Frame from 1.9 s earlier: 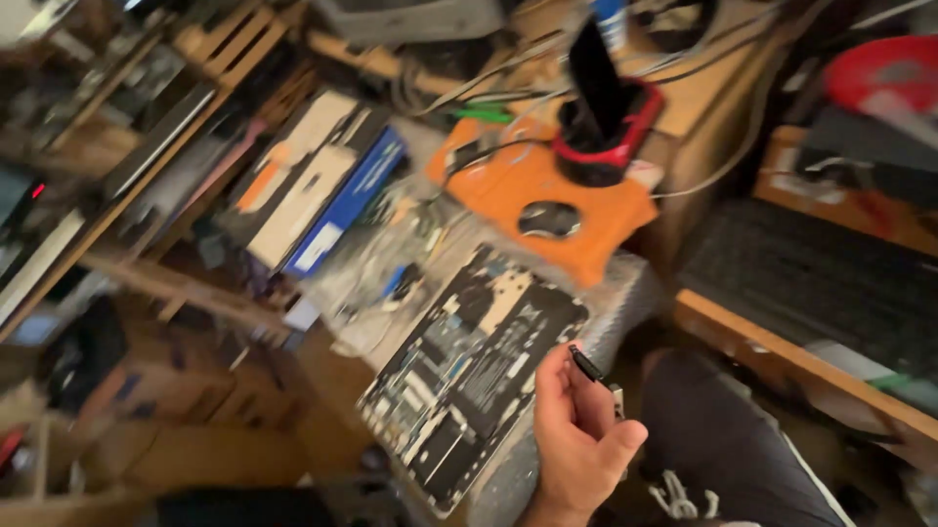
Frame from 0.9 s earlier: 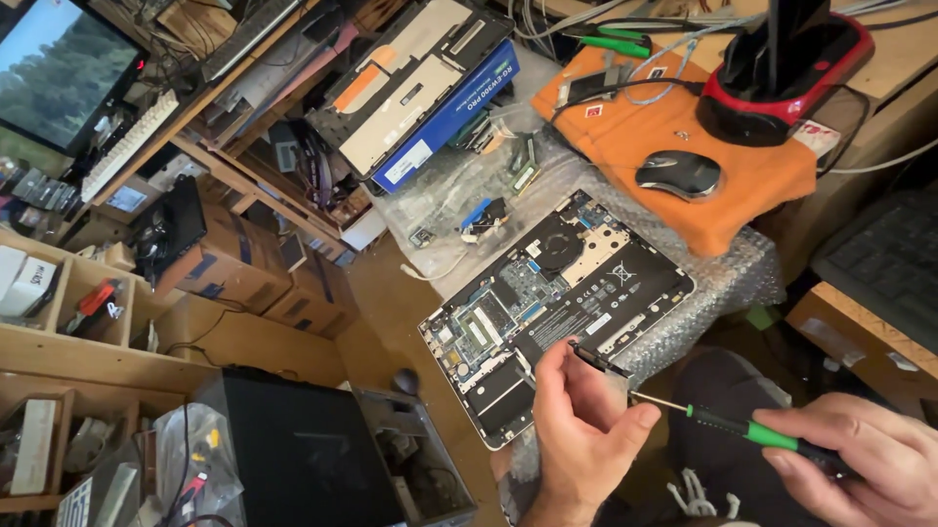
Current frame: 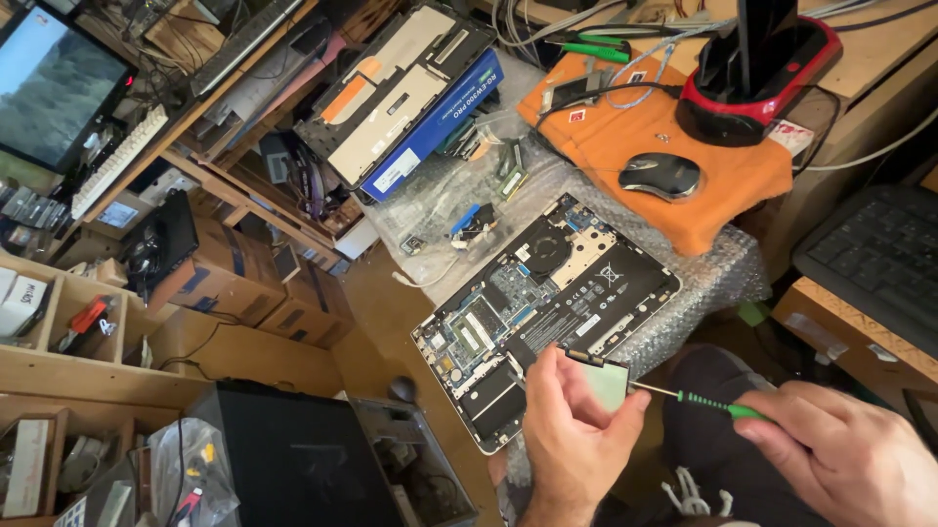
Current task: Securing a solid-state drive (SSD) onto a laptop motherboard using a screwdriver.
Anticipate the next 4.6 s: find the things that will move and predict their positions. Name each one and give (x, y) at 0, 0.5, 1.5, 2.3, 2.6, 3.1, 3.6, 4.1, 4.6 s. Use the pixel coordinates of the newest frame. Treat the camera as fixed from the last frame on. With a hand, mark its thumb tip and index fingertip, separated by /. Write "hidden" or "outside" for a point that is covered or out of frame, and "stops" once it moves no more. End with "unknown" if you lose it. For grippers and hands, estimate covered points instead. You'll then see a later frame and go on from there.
green and black screwdriver: (725, 407) (716, 396) (685, 364) (678, 348) (679, 345) (698, 337) (803, 241) (796, 189) (796, 187)
black SSD with blue label and metal bracket: (598, 381) (593, 375) (568, 363) (571, 346) (572, 345) (560, 349) (607, 300) (719, 281) (747, 277)
left hand: (638, 395)/(559, 351) (632, 391)/(557, 348) (605, 373)/(531, 340) (609, 354)/(538, 323) (609, 354)/(537, 321) (592, 357)/(525, 324) (582, 278)/(604, 269) (742, 218)/(730, 163) (748, 212)/(726, 163)
right hand: (747, 432)/(742, 400) (743, 415)/(739, 392) (704, 387)/(702, 356) (690, 365)/(673, 333) (689, 362)/(675, 333) (707, 353)/(698, 325) (809, 254)/(813, 234) (800, 200)/(803, 180) (799, 197)/(802, 177)

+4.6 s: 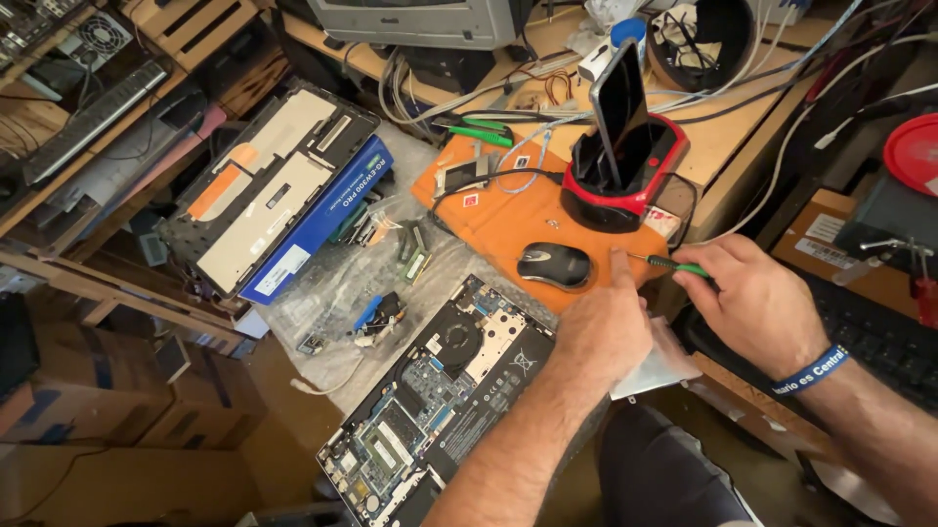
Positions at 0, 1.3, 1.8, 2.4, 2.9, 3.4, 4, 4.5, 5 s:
green and black screwdriver: (677, 266) (654, 502) outside outside outside outside outside (649, 513) (643, 503)
black SSD with blue label and metal bracket: (651, 363) (481, 494) outside outside outside outside outside (497, 508) (493, 502)
left hand: (641, 299)/(614, 248) (483, 507)/(520, 458) outside outside outside outside outside outside outside/(523, 520)
right hand: (682, 276)/(681, 257) (673, 526)/(658, 477) outside outside/(658, 523) outside outside/(651, 506) outside/(659, 506) (663, 526)/(648, 499) (658, 516)/(637, 483)

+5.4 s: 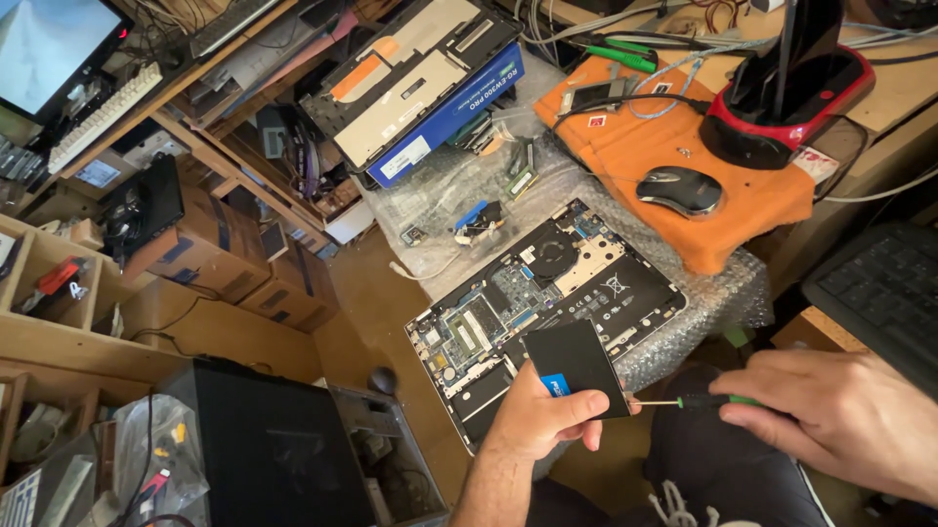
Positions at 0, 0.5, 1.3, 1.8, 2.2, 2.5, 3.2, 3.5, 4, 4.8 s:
green and black screwdriver: (721, 400) (712, 397) (706, 386) (700, 386) (715, 393) (713, 392) (728, 372) (725, 370) (700, 377) (689, 376)
left hand: (607, 400)/(603, 395) (607, 396)/(608, 387) (602, 391)/(608, 372) (598, 396)/(609, 375) (599, 401)/(605, 394) (599, 398)/(601, 389) (602, 391)/(602, 386) (606, 389)/(605, 388) (603, 385)/(596, 381) (602, 385)/(603, 371)
right hand: (730, 418)/(712, 385) (731, 415)/(715, 383) (735, 402)/(721, 376) (715, 395)/(698, 389) (725, 411)/(700, 378) (728, 409)/(705, 377) (759, 388)/(730, 352) (756, 377)/(725, 348) (709, 398)/(698, 359) (732, 381)/(703, 368)

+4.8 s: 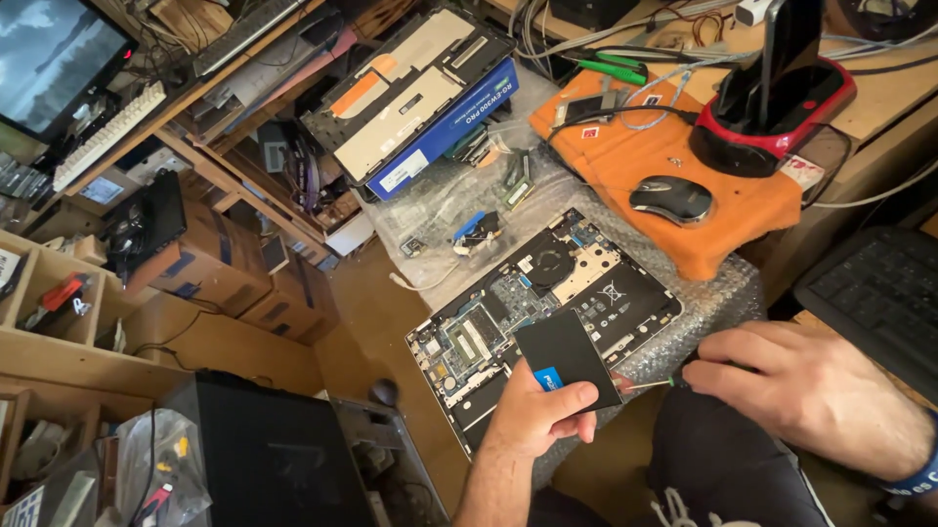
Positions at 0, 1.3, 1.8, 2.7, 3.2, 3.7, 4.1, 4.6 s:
green and black screwdriver: (680, 381) (664, 389) (659, 393) (755, 184) (768, 182) (784, 173) (677, 363) (650, 401)
black SSD with blue label and metal bracket: (567, 362) (585, 373) (588, 376) (567, 395) (564, 395) (563, 391) (570, 365) (555, 366)
left hand: (596, 391)/(597, 377) (613, 401)/(632, 372) (621, 401)/(638, 375) (598, 412)/(614, 405) (596, 408)/(611, 407) (585, 405)/(600, 371) (535, 366)/(615, 359) (562, 386)/(552, 331)
right hand: (722, 385)/(693, 372) (638, 402)/(667, 409) (644, 400)/(661, 401) (759, 193)/(767, 184) (759, 186)/(759, 178) (773, 178)/(776, 170) (644, 373)/(621, 340) (613, 423)/(605, 383)

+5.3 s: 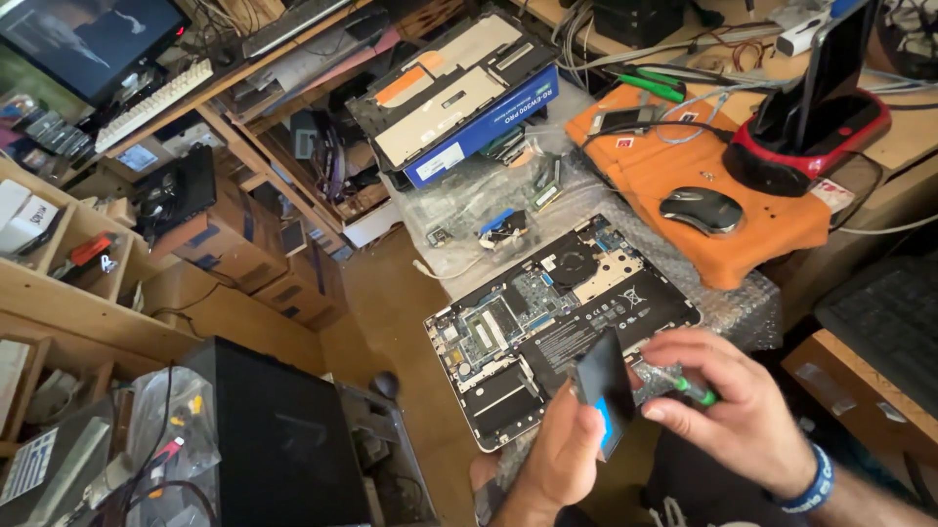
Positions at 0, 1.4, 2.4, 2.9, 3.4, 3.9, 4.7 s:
green and black screwdriver: (693, 391) (694, 469) (752, 429) (767, 335) (730, 346) (743, 358) (746, 423)
black SSD with blue label and metal bracket: (605, 391) (657, 403) (664, 381) (665, 392) (655, 401) (667, 409) (653, 438)
left hand: (589, 415)/(640, 387) (637, 463)/(638, 356) (651, 450)/(582, 356) (589, 395)/(675, 378) (609, 396)/(686, 373) (675, 428)/(674, 428) (642, 457)/(664, 428)
right hand: (646, 413)/(648, 365) (670, 477)/(668, 426) (713, 396)/(743, 382) (722, 352)/(713, 330) (696, 356)/(691, 350) (710, 379)/(708, 362) (704, 460)/(692, 429)

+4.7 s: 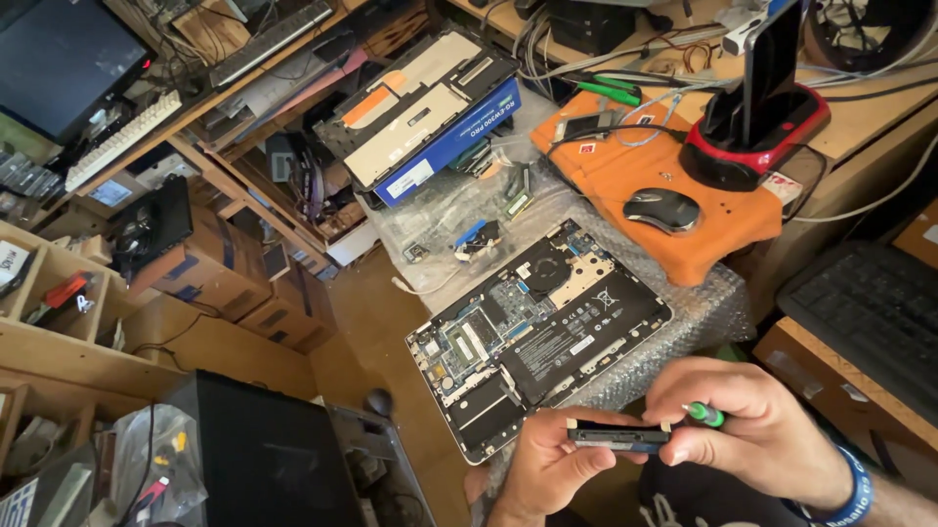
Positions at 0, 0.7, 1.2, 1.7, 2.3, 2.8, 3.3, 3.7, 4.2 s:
green and black screwdriver: (703, 414) (711, 403) (667, 400) (660, 416) (641, 440) (713, 383) (799, 226) (783, 213) (796, 235)
black SSD with blue label and metal bracket: (620, 436) (619, 423) (585, 398) (567, 390) (560, 393) (595, 415) (589, 425) (583, 431) (588, 414)
left hand: (612, 456)/(633, 425) (611, 435)/(623, 415) (584, 415)/(580, 394) (596, 405)/(566, 382) (602, 416)/(566, 365) (601, 411)/(587, 399) (587, 419)/(606, 406) (571, 422)/(592, 407) (586, 409)/(586, 367)
right hand: (666, 454)/(655, 424) (665, 424)/(665, 392) (629, 429)/(634, 411) (617, 433)/(622, 404) (610, 452)/(616, 425) (696, 399)/(689, 372) (796, 238)/(801, 218) (795, 222)/(787, 205) (794, 251)/(789, 226)

